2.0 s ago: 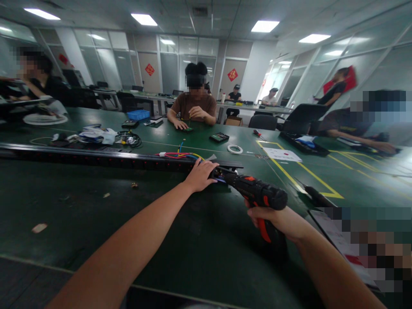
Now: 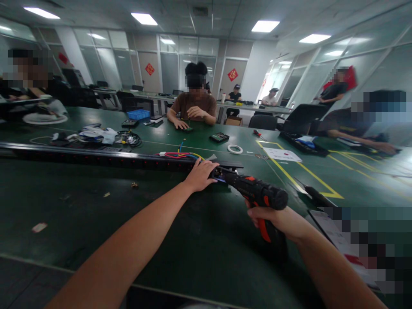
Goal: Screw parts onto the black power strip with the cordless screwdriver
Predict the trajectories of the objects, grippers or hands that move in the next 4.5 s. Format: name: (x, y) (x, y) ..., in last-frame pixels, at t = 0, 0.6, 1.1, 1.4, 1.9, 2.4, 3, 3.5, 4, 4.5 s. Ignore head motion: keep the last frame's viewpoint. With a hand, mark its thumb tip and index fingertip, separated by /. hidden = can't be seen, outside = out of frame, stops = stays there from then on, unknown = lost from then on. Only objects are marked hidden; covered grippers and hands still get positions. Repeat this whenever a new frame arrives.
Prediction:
right hand: (248, 213)/(249, 209) (248, 212)/(245, 205) (247, 212)/(238, 199) (246, 213)/(244, 205) (247, 212)/(247, 207) stops

